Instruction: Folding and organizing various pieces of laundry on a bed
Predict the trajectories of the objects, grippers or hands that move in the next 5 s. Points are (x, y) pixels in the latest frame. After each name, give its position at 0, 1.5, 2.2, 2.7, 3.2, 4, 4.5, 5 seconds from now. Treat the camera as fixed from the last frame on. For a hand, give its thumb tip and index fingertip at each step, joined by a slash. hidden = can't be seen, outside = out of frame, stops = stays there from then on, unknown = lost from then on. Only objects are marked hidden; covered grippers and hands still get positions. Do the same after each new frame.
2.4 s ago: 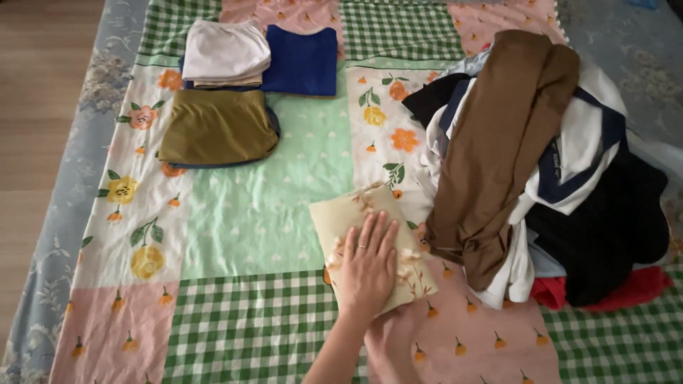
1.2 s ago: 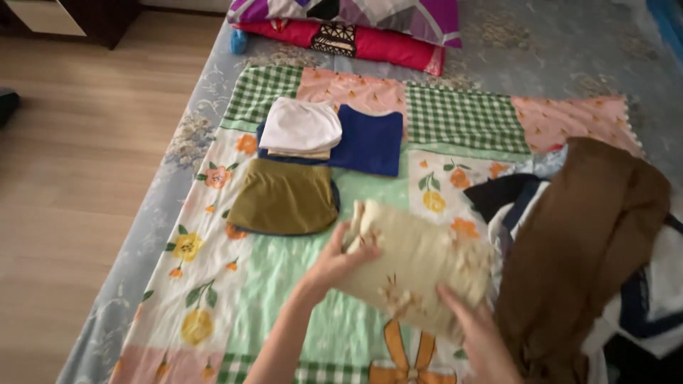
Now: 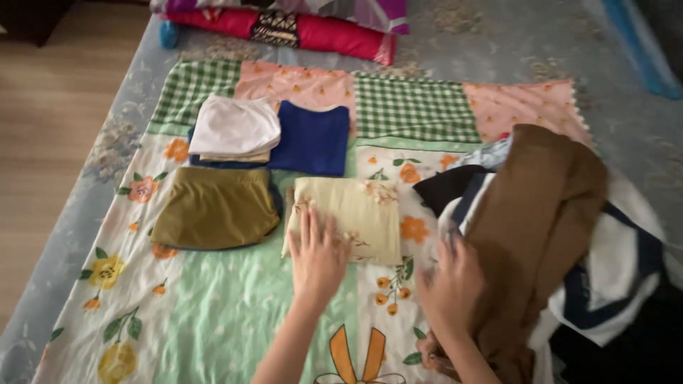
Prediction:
cream floral garment: (344, 220) (314, 253) stops
brown pants: (528, 240) (379, 342) outside outside outside hidden outside hidden
left hand: (344, 243)/(330, 214) (328, 373)/(319, 363) (492, 314)/(482, 213) unknown
right hand: (422, 270)/(437, 240) (409, 377)/outside (475, 291)/(457, 289) unknown

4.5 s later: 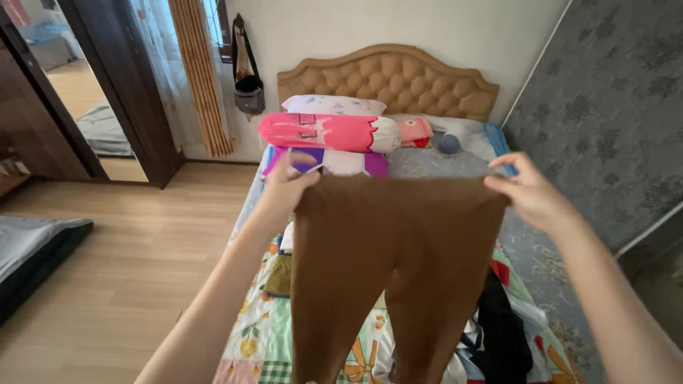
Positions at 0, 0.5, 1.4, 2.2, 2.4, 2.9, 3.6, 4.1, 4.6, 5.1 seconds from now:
brown pants: (393, 267) (395, 267) (400, 242) (403, 256) (403, 254) (402, 226) (354, 265) (364, 261) (372, 383) (366, 369)
left hand: (319, 176)/(313, 166) (423, 152)/(424, 165) (413, 163)/(393, 157) (366, 199)/(347, 188) (343, 243)/(339, 256) (344, 216)/(346, 205) (302, 265)/(306, 259) (289, 305)/(288, 305) outside (252, 336)/(254, 340)
right hand: (489, 180)/(495, 168) (408, 184)/(417, 168) (468, 163)/(481, 157) (418, 172)/(414, 151) (428, 162)/(426, 148) (505, 146)/(499, 123) (400, 151)/(379, 136) (437, 224)/(434, 241) outside (467, 375)/(490, 374)

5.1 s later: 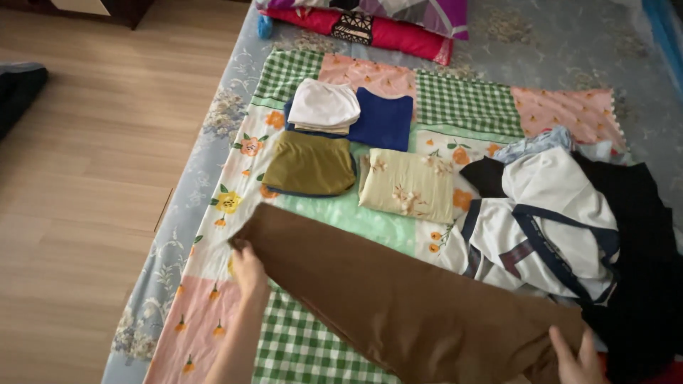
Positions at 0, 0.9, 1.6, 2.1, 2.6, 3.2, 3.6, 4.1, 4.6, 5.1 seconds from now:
brown pants: (406, 304) (366, 305) (332, 309) (320, 307) (305, 305) (368, 308) (369, 308) (361, 310) (364, 311) (371, 312)
left hand: (246, 245)/(251, 247) (200, 282)/(204, 275) (167, 276)/(176, 244) (144, 280)/(148, 252) (145, 248)/(141, 213) (331, 313)/(323, 285) (323, 312)/(310, 282) (313, 257)/(314, 256) (302, 266)/(303, 258) (316, 260)/(313, 255)
right hand: (557, 330)/(586, 328) (387, 369)/(379, 356) (413, 279)/(404, 262) (357, 263)/(361, 242) (300, 292)/(300, 269) (456, 299)/(458, 289) (468, 293)/(468, 282) (427, 273)/(427, 260) (416, 291)/(431, 281) (433, 287)/(451, 269)

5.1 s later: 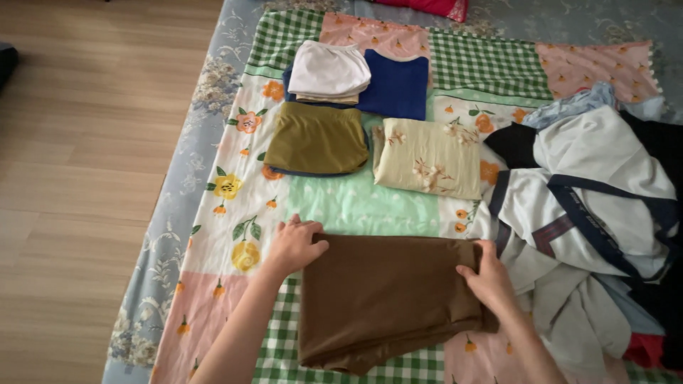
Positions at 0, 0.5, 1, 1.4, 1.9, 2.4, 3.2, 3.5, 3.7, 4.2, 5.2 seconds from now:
brown pants: (390, 299) (389, 297) (393, 299) (378, 304) (365, 304) (365, 297) (365, 300) (394, 294) (409, 302) (402, 310) (394, 267)
left hand: (327, 245)/(323, 240) (319, 275)/(299, 285) (462, 283)/(443, 262) (426, 260)/(393, 257) (392, 279)/(378, 268) (407, 274)/(414, 239) (438, 340)/(406, 296) (425, 326)/(414, 296) (430, 316)/(418, 307) (377, 323)/(341, 337) (356, 242)/(343, 250)
right hand: (454, 269)/(473, 248) (429, 290)/(436, 259) (466, 293)/(475, 294) (407, 313)/(399, 286) (404, 293)/(403, 261) (420, 253)/(414, 231) (408, 250)/(417, 249) (443, 252)/(443, 252) (440, 238)/(442, 233) (400, 252)/(408, 235) (430, 238)/(437, 240)

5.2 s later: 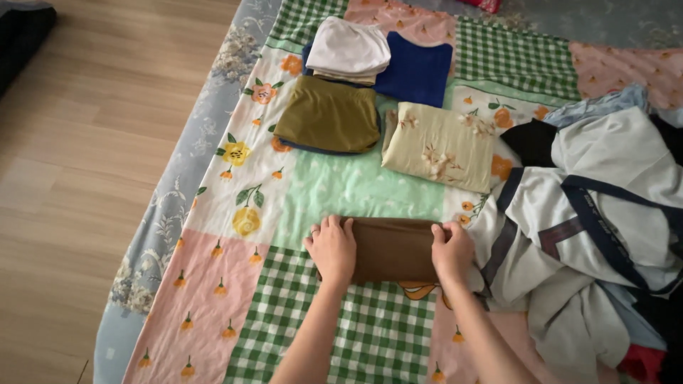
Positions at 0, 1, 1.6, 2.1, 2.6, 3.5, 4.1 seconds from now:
brown pants: (390, 251) (383, 251) (444, 187) (478, 100) (495, 98) (638, 85) (638, 85)
white jersey with navy trim: (582, 224) (582, 224) (582, 224) (582, 224) (582, 224) (574, 229) (546, 224)
left hand: (355, 224)/(343, 231) (340, 240)/(313, 222) (372, 224)/(372, 215) (406, 137)/(387, 132) (391, 147)/(377, 135) (477, 250)/(457, 245) outside
right hand: (432, 229)/(439, 233) (443, 241)/(457, 238) (452, 271)/(446, 238) (486, 141)/(490, 136) (482, 166)/(510, 164) (476, 294)/(497, 249) outside

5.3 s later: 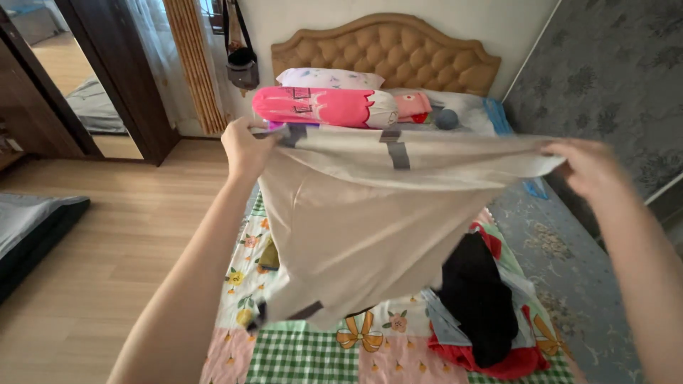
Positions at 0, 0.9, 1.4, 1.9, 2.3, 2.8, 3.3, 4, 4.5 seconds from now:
white jersey with navy trim: (363, 219) (392, 239) (377, 238) (380, 174) (372, 288) (372, 314) (370, 305) (340, 282) (339, 308)
left hand: (279, 124)/(265, 134) (230, 153)/(245, 145) (264, 137)/(263, 136) (230, 137)/(234, 141) (262, 322)/(277, 318) outside/(278, 381) (348, 335)/(342, 334) (337, 373)/(331, 375) unknown
right hand: (539, 155)/(544, 145) (573, 144)/(577, 144) (528, 147)/(525, 137) (590, 166)/(576, 168) (525, 324)/(504, 324) (517, 383)/(503, 383) (446, 327)/(441, 327) (386, 326)/(375, 322) (401, 307)/(402, 289)

